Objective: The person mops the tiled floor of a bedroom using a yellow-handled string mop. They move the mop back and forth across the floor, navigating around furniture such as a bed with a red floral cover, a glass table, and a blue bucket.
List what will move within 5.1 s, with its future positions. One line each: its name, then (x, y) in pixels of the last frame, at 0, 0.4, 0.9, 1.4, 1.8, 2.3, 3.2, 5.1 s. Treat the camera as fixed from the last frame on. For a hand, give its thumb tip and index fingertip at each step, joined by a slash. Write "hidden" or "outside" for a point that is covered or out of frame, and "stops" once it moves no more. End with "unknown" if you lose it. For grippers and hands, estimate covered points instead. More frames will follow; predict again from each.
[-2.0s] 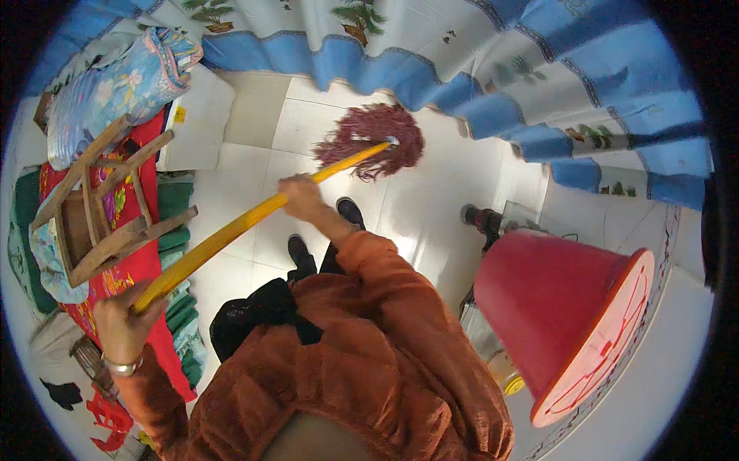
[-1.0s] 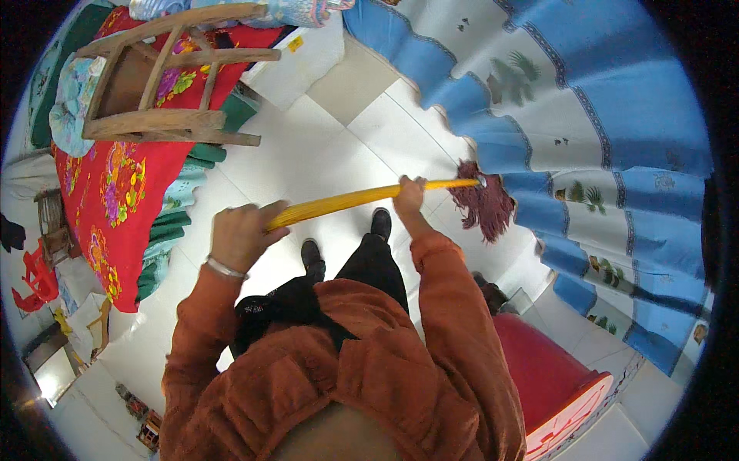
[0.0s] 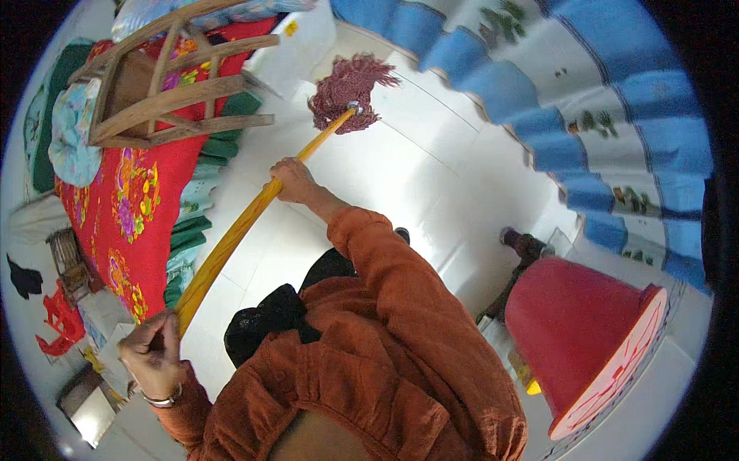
yellow-handled string mop: (275, 187) (402, 229) (456, 289) (307, 300) (215, 305) (218, 328) (417, 361) (433, 301)
left hand: (168, 320)/(166, 313) (235, 332)/(236, 330) (428, 300)/(420, 282) (209, 367)/(198, 359) (178, 405)/(167, 399) (171, 438)/(170, 436) (358, 429)/(353, 432) (369, 283)/(383, 277)
right hand: (270, 186)/(279, 181) (370, 211)/(379, 212) (434, 258)/(438, 264) (312, 275)/(319, 276) (224, 287)/(224, 285) (216, 320)/(216, 316) (410, 314)/(414, 316) (441, 296)/(443, 297)

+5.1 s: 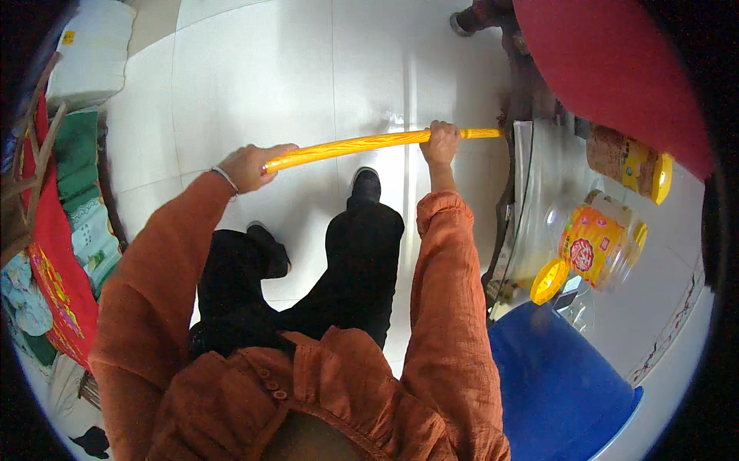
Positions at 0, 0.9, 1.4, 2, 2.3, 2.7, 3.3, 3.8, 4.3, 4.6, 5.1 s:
yellow-handled string mop: (416, 137) (374, 193) (340, 194) (241, 232) (344, 226) (377, 253) (187, 269) (161, 216) (322, 186) (409, 192) (421, 231)
left hand: (275, 173)/(293, 147) (186, 165)/(202, 148) (140, 332)/(122, 302) (43, 363)/(50, 368) (82, 305)/(79, 307) (204, 233)/(175, 226) unknown
right hand: (429, 131)/(433, 131) (391, 182)/(399, 188) (343, 163)/(351, 169) (250, 203)/(262, 203) (346, 193)/(356, 195) (387, 231)/(395, 237) (213, 228)/(220, 237) (129, 258)/(130, 250) (323, 171)/(328, 169) (418, 177)/(420, 176) (432, 222)/(434, 224)

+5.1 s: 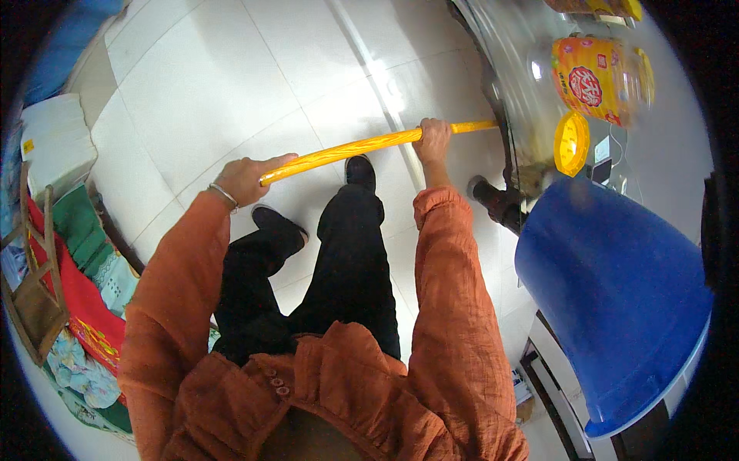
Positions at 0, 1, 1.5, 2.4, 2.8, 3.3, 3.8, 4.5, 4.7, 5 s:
yellow-handled string mop: (404, 137) (257, 202) (144, 278) (264, 444) (364, 440) (336, 453) outside (204, 444) (214, 460) outside
left hand: (265, 182)/(291, 159) (60, 262)/(68, 234) (80, 418)/(60, 399) unknown
right hand: (419, 129)/(422, 129) (297, 169)/(304, 175) (185, 211)/(189, 213) (250, 366)/(248, 361) (349, 368)/(357, 365) (335, 373)/(345, 373) (273, 353)/(288, 352) (204, 362)/(203, 356) (217, 389)/(214, 384) (261, 433)/(256, 429)

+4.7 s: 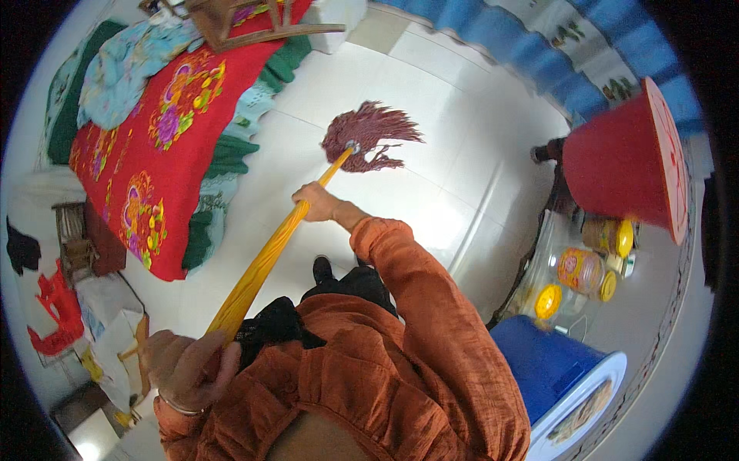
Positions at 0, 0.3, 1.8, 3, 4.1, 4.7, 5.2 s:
yellow-handled string mop: (299, 212) (240, 277) (282, 250) (213, 256) (203, 390) (190, 288) (212, 208)
left hand: (223, 344)/(216, 337) (147, 386)/(149, 386) (138, 253)/(141, 265) (136, 356)/(146, 367) outside (150, 405)/(168, 408) (102, 265)/(120, 282)
right hand: (298, 212)/(304, 207) (253, 273)/(255, 267) (328, 226)/(332, 237) (245, 252)/(245, 247) (232, 380)/(229, 377) (222, 278)/(220, 276) (251, 193)/(252, 190)

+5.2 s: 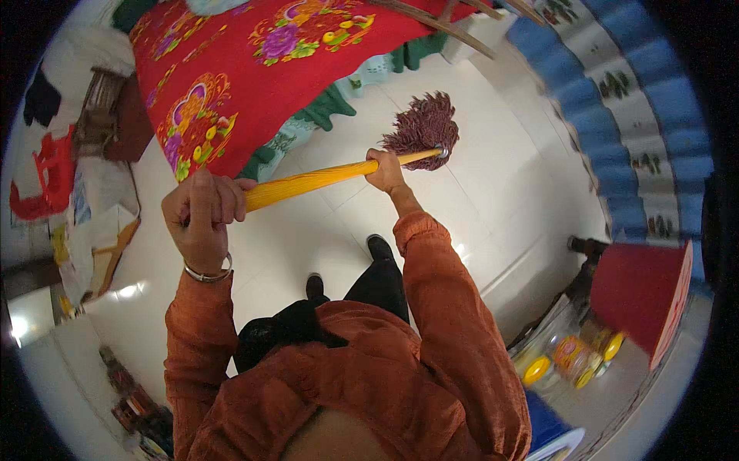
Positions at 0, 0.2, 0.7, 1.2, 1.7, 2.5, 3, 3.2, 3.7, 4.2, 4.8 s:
yellow-handled string mop: (358, 169) (357, 194) (369, 316) (355, 349) (322, 334) (244, 322) (277, 392) (291, 408) (301, 414) (304, 410) (282, 360)
left hand: (196, 175)/(216, 215) (201, 178)/(209, 215) (363, 328)/(331, 332) (388, 381)/(363, 370) (246, 367)/(228, 353) (150, 414)/(159, 408) outside/(195, 453) outside/(206, 455) (272, 431)/(265, 431) (240, 456)/(233, 440) (221, 429)/(224, 425)
right hand: (367, 165)/(369, 163) (370, 180)/(373, 180) (373, 283)/(375, 285) (351, 331)/(351, 334) (335, 297)/(337, 303) (248, 288)/(253, 285) (276, 347)/(281, 345) (296, 363)/(299, 360) (319, 386)/(320, 390) (327, 366)/(327, 371) (302, 304)/(309, 310)

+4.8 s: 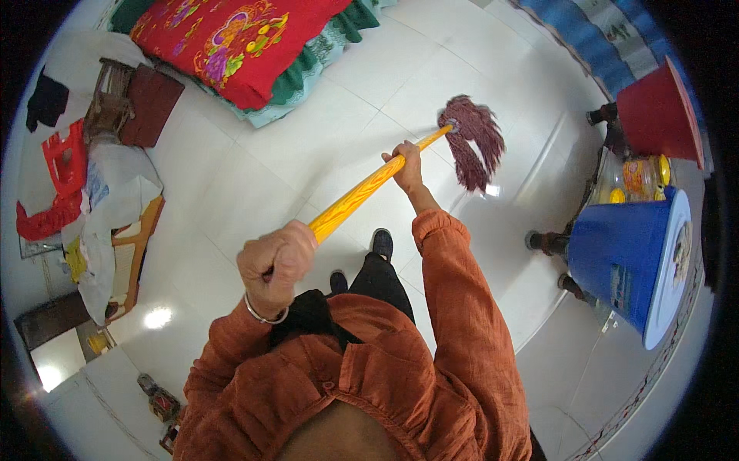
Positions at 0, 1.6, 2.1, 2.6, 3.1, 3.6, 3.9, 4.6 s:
yellow-handled string mop: (388, 171) (390, 383) (497, 393) (483, 411) (438, 425) (473, 436) (510, 431) (556, 408)
left hand: (287, 255)/(290, 277) outside (450, 449)/(447, 445) outside/(468, 457) outside outside outside outside
right hand: (386, 153)/(396, 159) (370, 343)/(373, 336) (489, 358)/(491, 356) (472, 369)/(475, 372) (428, 375)/(428, 379) (462, 363)/(483, 360) (497, 363)/(508, 359) (549, 362)/(552, 362)

